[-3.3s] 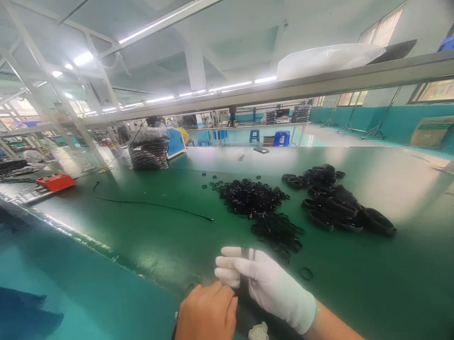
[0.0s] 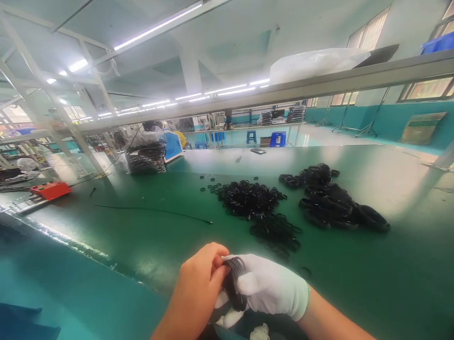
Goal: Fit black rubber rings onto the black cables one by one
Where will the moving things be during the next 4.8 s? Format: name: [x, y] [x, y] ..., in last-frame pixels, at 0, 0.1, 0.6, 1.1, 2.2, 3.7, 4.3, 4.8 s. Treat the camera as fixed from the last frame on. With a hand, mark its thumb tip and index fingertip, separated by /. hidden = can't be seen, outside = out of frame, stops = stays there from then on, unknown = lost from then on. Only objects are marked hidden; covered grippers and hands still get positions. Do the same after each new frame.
black cable: [236, 282] [235, 284] [231, 283] [234, 293] [245, 261] [255, 259] [241, 266] [246, 268]
black rubber ring: hidden hidden hidden hidden [251, 227] [234, 272] [229, 277] [241, 285]
left hand: [222, 267]/[228, 261] [221, 267]/[226, 263] [217, 274]/[231, 264] [219, 268]/[234, 266] [251, 228]/[252, 229] [217, 263]/[221, 276] [222, 300]/[231, 253] [237, 299]/[236, 289]
right hand: [240, 288]/[215, 279] [239, 291]/[215, 282] [228, 304]/[216, 295] [228, 306]/[215, 313] [241, 263]/[225, 254] [253, 267]/[242, 263] [238, 286]/[226, 251] [239, 302]/[225, 253]

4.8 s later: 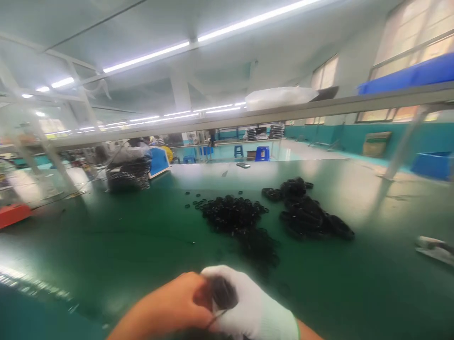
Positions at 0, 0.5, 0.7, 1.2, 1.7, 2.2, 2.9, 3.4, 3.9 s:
black cable: [223, 293] [233, 282] [235, 284] [227, 296] [219, 289] [215, 294] [216, 276] [216, 281] [212, 284]
black rubber ring: [219, 314] [224, 301] [223, 289] hidden hidden hidden hidden hidden hidden
left hand: [214, 332]/[214, 320] [211, 313]/[218, 326] [212, 290]/[214, 301] [209, 280]/[230, 277] [201, 273]/[218, 266] [197, 277]/[215, 269] [212, 273]/[212, 282] [207, 276]/[208, 270] [203, 275]/[218, 271]
right hand: [213, 335]/[203, 278] [231, 326]/[217, 284] [236, 320]/[218, 277] [229, 331]/[212, 309] [234, 274]/[204, 284] [218, 285]/[203, 285] [214, 301]/[211, 276] [213, 313]/[211, 279] [214, 316]/[206, 284]

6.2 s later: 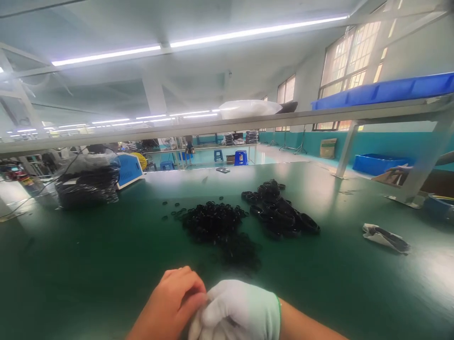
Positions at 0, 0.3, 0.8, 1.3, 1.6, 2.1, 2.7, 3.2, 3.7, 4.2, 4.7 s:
black cable: [206, 300] [212, 306] [201, 271] [128, 339] [140, 321] [206, 339] [218, 333] outside [216, 326] outside [217, 332]
left hand: [203, 292]/[203, 308] [206, 299]/[209, 313] [199, 281]/[205, 282] [211, 320]/[207, 325] [204, 294]/[206, 306] unknown
right hand: [209, 321]/outside [216, 319]/outside [231, 272]/[217, 293] [223, 287]/[203, 294] [216, 337]/outside [217, 293]/[199, 290] [219, 289]/[200, 276] outside [202, 327]/[192, 316] outside [205, 312]/[196, 299]

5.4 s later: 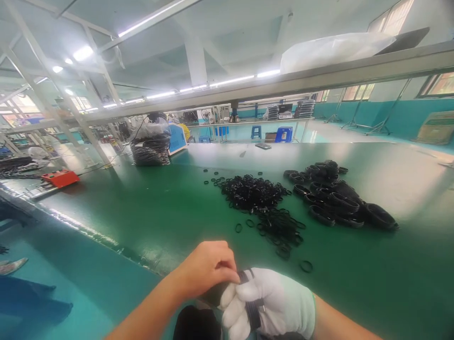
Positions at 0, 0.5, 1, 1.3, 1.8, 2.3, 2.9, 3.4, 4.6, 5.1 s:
black cable: [249, 298] [242, 275] [255, 283] [258, 295] [244, 271] [247, 270] [247, 278] [246, 279] [266, 236] [263, 243]
black rubber ring: [238, 228] [238, 228] [238, 228] [238, 228] [238, 228] [238, 228] [238, 228] [238, 228] [238, 230] [239, 244]
left hand: [239, 281]/[235, 285] [241, 273]/[244, 277] unknown
right hand: [242, 297]/[223, 308] [241, 303]/[234, 303] [249, 299]/[243, 301] [268, 257]/[256, 298] [237, 300]/[220, 266] [237, 281]/[227, 279] [237, 282]/[226, 282] [236, 287]/[231, 302] [250, 236]/[252, 231] [260, 257]/[252, 247]

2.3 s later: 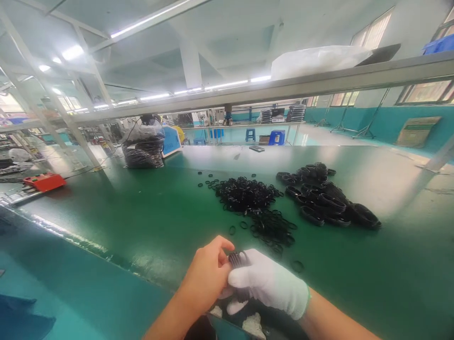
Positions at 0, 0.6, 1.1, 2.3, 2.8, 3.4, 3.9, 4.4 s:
black cable: [240, 272] [240, 280] [239, 281] [259, 237] [256, 244] [248, 256] [242, 268] [243, 263]
black rubber ring: [232, 230] [232, 230] [232, 230] [232, 232] [233, 245] [233, 268] [247, 289] [233, 271]
left hand: [229, 263]/[235, 255] [224, 266]/[231, 271] [223, 264]/[242, 257] [233, 233]/[231, 242] unknown
right hand: [230, 283]/[221, 281] [230, 284]/[219, 285] [229, 289]/[224, 304] [244, 238]/[245, 232] [253, 258]/[245, 248] [241, 273]/[229, 248] [234, 303]/[230, 288] [242, 290]/[225, 250]

